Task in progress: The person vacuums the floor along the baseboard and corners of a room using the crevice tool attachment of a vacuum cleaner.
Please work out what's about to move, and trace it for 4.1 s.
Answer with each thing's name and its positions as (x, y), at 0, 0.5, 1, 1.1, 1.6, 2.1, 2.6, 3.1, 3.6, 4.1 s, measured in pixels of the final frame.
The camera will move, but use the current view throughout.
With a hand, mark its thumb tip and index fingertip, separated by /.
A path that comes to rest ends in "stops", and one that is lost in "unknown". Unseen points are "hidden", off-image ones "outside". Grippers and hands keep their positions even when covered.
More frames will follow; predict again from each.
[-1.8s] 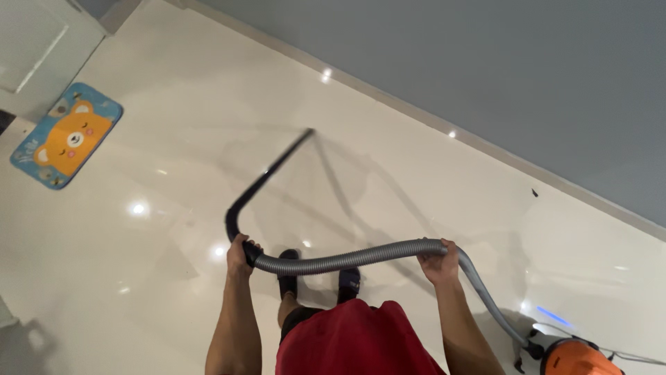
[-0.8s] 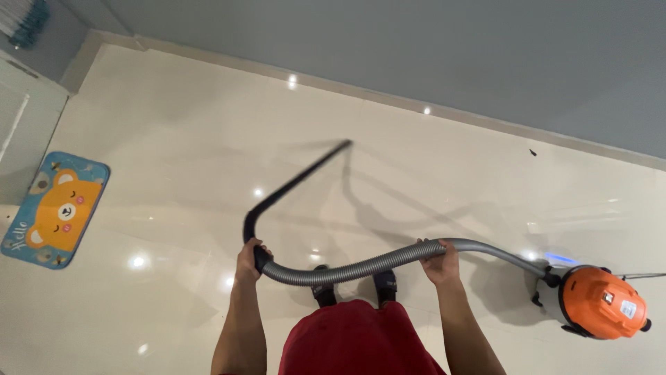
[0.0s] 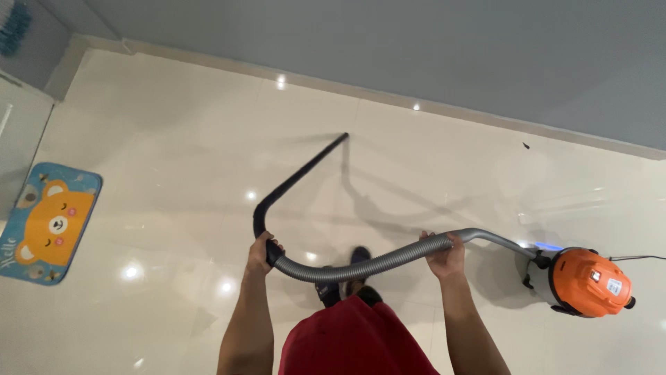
black vacuum wand with crevice tool: (285, 186) (244, 174) (282, 171) (298, 173) (235, 160) (300, 163) (310, 151) (261, 140) (238, 131) (331, 139)
grey ribbed vacuum hose: (406, 253) (399, 228) (407, 223) (409, 222) (412, 213) (426, 214) (438, 222) (402, 226) (374, 223) (397, 236)
left hand: (271, 233)/(272, 235) (256, 218)/(257, 220) (275, 213)/(275, 217) (284, 213)/(283, 216) (256, 204)/(256, 206) (291, 206)/(291, 209) (295, 190)/(295, 195) (250, 185)/(251, 188) (253, 178)/(249, 180) (333, 197)/(321, 188)
right hand: (450, 234)/(443, 235) (430, 217)/(424, 217) (429, 212)/(423, 211) (430, 209)/(424, 209) (423, 209)/(416, 209) (445, 206)/(435, 207) (457, 219)/(447, 218) (410, 223)/(401, 224) (358, 215)/(348, 215) (350, 206)/(350, 206)

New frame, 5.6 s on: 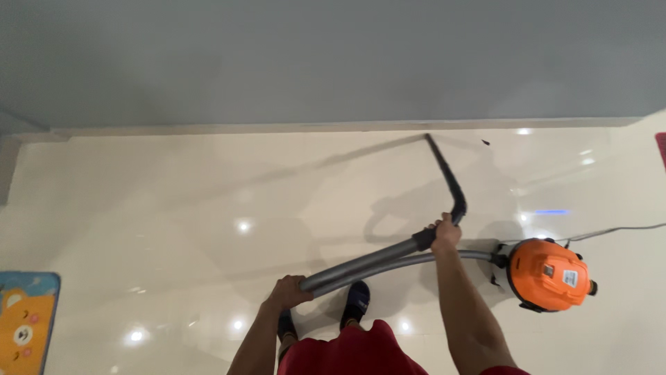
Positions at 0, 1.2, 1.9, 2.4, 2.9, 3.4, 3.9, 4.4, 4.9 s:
black vacuum wand with crevice tool: (451, 180) (325, 187) (227, 153) (235, 151) (295, 163) (373, 167) (440, 174) (484, 179) (515, 161)
grey ribbed vacuum hose: (310, 286) (221, 287) (184, 302) (188, 299) (221, 281) (282, 259) (305, 251) stops
orange vacuum cleaner canister: (542, 274) (445, 281) (386, 284) (347, 312) (363, 314) (396, 306) stops
left hand: (311, 299)/(307, 286) (223, 294)/(221, 282) (191, 307)/(185, 300) (193, 305)/(187, 298) (223, 287)/(216, 279) (278, 267)/(274, 255) (298, 259)/(299, 244) stops
right hand: (444, 213)/(442, 217) (346, 221)/(348, 226) (258, 185)/(263, 186) (264, 185)/(271, 186) (323, 200)/(328, 202) (399, 207)/(402, 210) (461, 217)/(462, 221) (499, 223)/(498, 228) (502, 192)/(502, 198)

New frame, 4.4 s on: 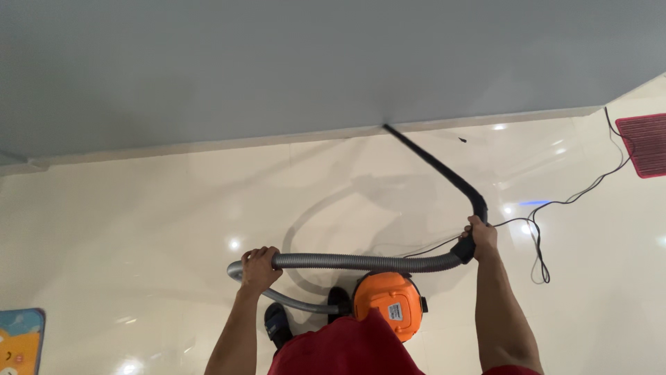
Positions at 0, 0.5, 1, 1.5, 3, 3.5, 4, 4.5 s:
black vacuum wand with crevice tool: (453, 176) (479, 157) (452, 162) (412, 171) (211, 170) (130, 202) (63, 229) (24, 246)
grey ribbed vacuum hose: (285, 260) (282, 259) (250, 262) (219, 271) (195, 324) (198, 305) (221, 299) (209, 271)
left hand: (277, 270)/(276, 255) (278, 271)/(274, 255) (251, 273)/(245, 257) (217, 282)/(212, 267) (219, 260)/(218, 239) (172, 229)/(174, 237) (114, 250)/(117, 253) (71, 271)/(74, 273)
right hand: (470, 218)/(470, 222) (470, 188)/(471, 193) (439, 194)/(441, 197) (400, 204)/(402, 207) (225, 205)/(239, 206) (194, 222)/(205, 223) (204, 279)/(208, 268) (232, 280)/(234, 268)

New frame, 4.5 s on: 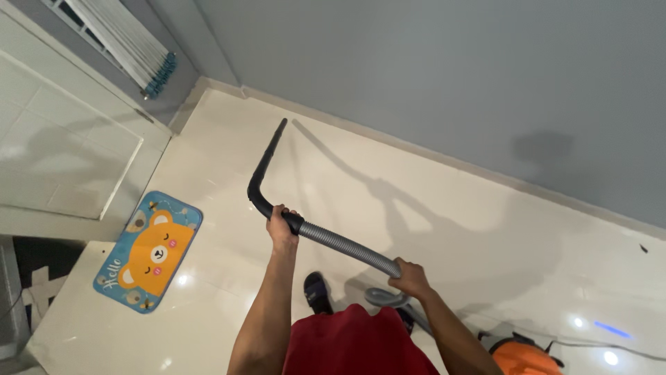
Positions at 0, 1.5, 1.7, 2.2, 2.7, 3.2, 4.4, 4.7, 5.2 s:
black vacuum wand with crevice tool: (261, 169) (185, 164) (173, 168) (165, 149) (163, 124) (166, 120) (222, 132) (237, 137) (244, 148)
grey ribbed vacuum hose: (383, 265) (347, 196) (338, 195) (319, 187) (308, 194) (306, 195) (361, 199) (375, 207) (365, 209)
orange vacuum cleaner canister: (522, 359) hidden hidden hidden (440, 272) (450, 267) (473, 294) stops
left hand: (282, 206)/(281, 208) (205, 194)/(207, 197) (197, 199)/(199, 202) (185, 180)/(188, 183) (181, 160)/(184, 162) (184, 157)/(184, 160) (242, 174)/(242, 176) (256, 184)/(257, 187) (246, 194)/(247, 197)
right hand: (391, 282)/(393, 270) (357, 207)/(361, 195) (349, 205)/(352, 195) (332, 200)/(335, 191) (313, 201)/(318, 194) (307, 202)/(313, 193) (373, 212)/(378, 204) (388, 216)/(392, 207) (378, 215)/(379, 204)

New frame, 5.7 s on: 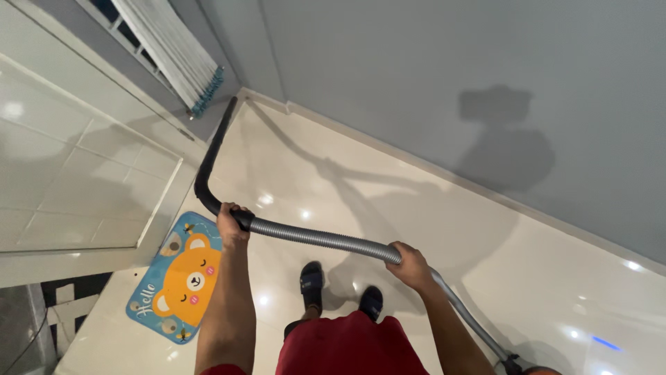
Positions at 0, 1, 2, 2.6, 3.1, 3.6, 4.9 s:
black vacuum wand with crevice tool: (209, 158) (208, 155) (221, 179) (217, 139) (237, 147) (270, 160) (305, 177)
grey ribbed vacuum hose: (380, 251) (375, 237) (375, 176) (382, 177) (405, 184) (429, 176) (441, 233)
left hand: (232, 202)/(232, 205) (226, 198)/(226, 202) (243, 222)/(244, 224) (238, 180)/(239, 182) (263, 191)/(262, 193) (293, 204)/(295, 206) (317, 230)/(316, 232)
right hand: (387, 261)/(388, 251) (383, 250)/(384, 242) (390, 182)/(401, 170) (395, 186)/(403, 171) (416, 190)/(425, 175) (440, 180)/(448, 167) (454, 236)/(457, 222)

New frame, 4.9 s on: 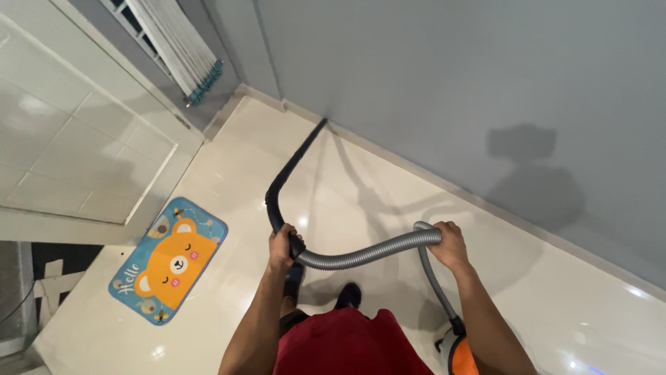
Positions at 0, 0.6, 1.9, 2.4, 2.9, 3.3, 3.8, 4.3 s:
black vacuum wand with crevice tool: (284, 174) (259, 161) (191, 121) (221, 132) (206, 133) (197, 152) (202, 164) (265, 146)
grey ribbed vacuum hose: (414, 240) (380, 248) (318, 248) (337, 229) (323, 234) (322, 235) (323, 248) (347, 247)
left hand: (292, 227)/(291, 229) (253, 201)/(254, 205) (208, 163)/(208, 166) (231, 179)/(232, 183) (216, 178)/(215, 179) (205, 204)/(204, 208) (212, 219)/(211, 221) (272, 193)/(261, 189)
right hand: (428, 243)/(432, 230) (388, 253)/(393, 241) (320, 259)/(328, 246) (351, 237)/(353, 225) (333, 242)/(333, 232) (331, 241)/(329, 230) (338, 255)/(333, 244) (303, 206)/(306, 203)

